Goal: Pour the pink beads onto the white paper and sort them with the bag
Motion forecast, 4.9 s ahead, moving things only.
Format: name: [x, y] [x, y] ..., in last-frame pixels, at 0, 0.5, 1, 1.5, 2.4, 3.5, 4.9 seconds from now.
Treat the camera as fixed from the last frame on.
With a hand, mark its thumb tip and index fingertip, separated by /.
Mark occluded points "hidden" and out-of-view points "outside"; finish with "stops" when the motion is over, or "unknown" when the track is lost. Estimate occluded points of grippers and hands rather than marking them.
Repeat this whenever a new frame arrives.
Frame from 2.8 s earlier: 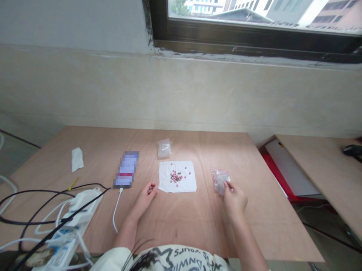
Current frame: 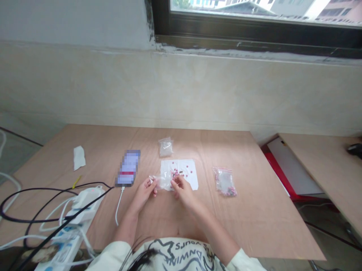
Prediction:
small clear zip bag: [165, 181] [164, 179] [165, 178] [167, 176] [169, 174] [179, 188] [183, 197]
left hand: [159, 180]/[158, 182] [159, 179]/[158, 181] [159, 180]/[156, 181] [162, 176]/[159, 178] [167, 175]/[163, 178] [174, 179]/[174, 181] [181, 183]/[182, 188]
right hand: [172, 181]/[174, 183] [172, 181]/[173, 184] [173, 180]/[174, 184] [175, 177]/[176, 182] [176, 176]/[176, 181] [188, 178]/[186, 173] [182, 180]/[183, 184]

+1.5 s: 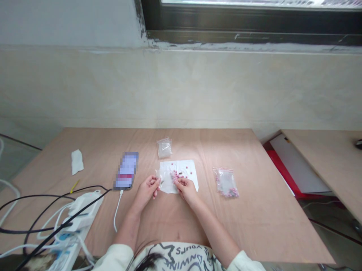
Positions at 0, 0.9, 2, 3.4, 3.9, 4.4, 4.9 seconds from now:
small clear zip bag: [166, 178] [167, 177] [177, 192] [181, 202] [178, 198] [173, 188] [160, 147]
left hand: [160, 178]/[158, 181] [165, 177]/[161, 180] [172, 182]/[172, 184] [180, 187]/[180, 192] [173, 184]/[171, 189] [166, 176]/[166, 181] [146, 176]/[149, 178]
right hand: [174, 180]/[175, 184] [175, 179]/[176, 183] [186, 181]/[184, 176] [181, 184]/[182, 188] [181, 183]/[182, 187] [175, 183]/[178, 187] [165, 142]/[168, 140]

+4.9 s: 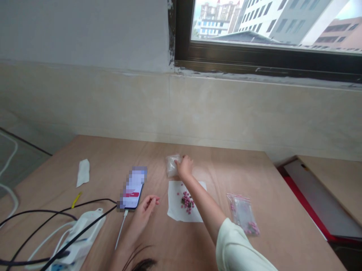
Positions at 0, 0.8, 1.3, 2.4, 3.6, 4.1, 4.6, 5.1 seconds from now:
small clear zip bag: [244, 215] [247, 221] [197, 221] [187, 223] [193, 234] [192, 236] [190, 230] [184, 215]
left hand: [157, 198]/[158, 200] [169, 223]/[170, 221] [192, 230]/[191, 230] [181, 224]/[177, 230] [185, 227]/[186, 221] [185, 230]/[187, 235] [190, 230]/[189, 233] [187, 236]/[184, 241]
right hand: [177, 159]/[180, 157] [258, 220]/[253, 214] [205, 217]/[205, 211] [193, 224]/[196, 233] [200, 226]/[201, 230] [198, 227]/[199, 230] [190, 226]/[193, 232] [192, 224]/[187, 216]

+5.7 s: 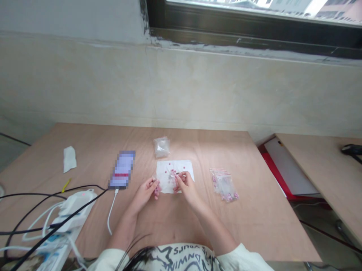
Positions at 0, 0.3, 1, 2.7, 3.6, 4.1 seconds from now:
left hand: [161, 181]/[159, 186] [156, 181]/[153, 185] [154, 181]/[154, 185] [161, 175]/[159, 176] [167, 179]/[159, 176] [169, 176]/[165, 174]
right hand: [177, 177]/[178, 177] [172, 180]/[172, 184] [172, 182]/[174, 185] [177, 178]/[177, 182] stops

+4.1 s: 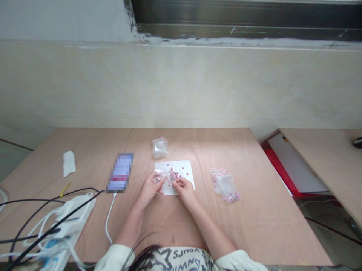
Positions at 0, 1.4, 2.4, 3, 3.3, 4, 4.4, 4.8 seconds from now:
small clear zip bag: [163, 178] [167, 180] [171, 187] [173, 198] [172, 201] [172, 196] [174, 200] [175, 198]
left hand: [167, 178]/[162, 176] [170, 179]/[168, 179] [164, 192]/[164, 178] [168, 192]/[168, 192] [167, 193]/[168, 196] [166, 189]/[165, 191] [172, 195]/[171, 197] [174, 190]/[173, 193]
right hand: [173, 182]/[175, 185] [173, 181]/[174, 185] [183, 181]/[181, 181] [183, 191]/[182, 193] [182, 193]/[182, 195] [179, 189]/[179, 190] [178, 192]/[180, 195] [177, 191]/[180, 194]

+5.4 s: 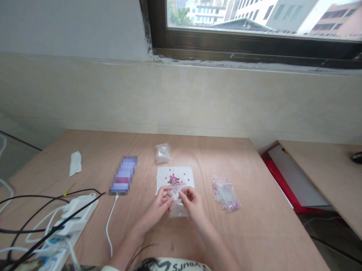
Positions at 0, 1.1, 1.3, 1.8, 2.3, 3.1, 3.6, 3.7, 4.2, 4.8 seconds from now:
small clear zip bag: [178, 202] [163, 153] stops
small clear zip bag: [228, 196] [221, 186] [177, 198] [171, 197] [174, 197] [161, 191] [162, 190] [162, 190] [166, 189] [170, 188]
left hand: [173, 197]/[172, 190] [175, 184]/[176, 191] [180, 197]/[178, 205] [177, 205]/[169, 207] [176, 203]/[170, 212] [154, 188]/[155, 192] [154, 188]/[155, 193] [154, 188]/[154, 194] [159, 184]/[155, 193] [165, 182]/[160, 189]
right hand: [179, 192]/[181, 196] [214, 196]/[211, 185] [185, 206]/[175, 195] [171, 196]/[173, 203] [176, 202]/[174, 201] [171, 191]/[173, 193] [171, 189]/[172, 191] [172, 189]/[173, 192] [174, 188]/[174, 190] [175, 187]/[174, 189]

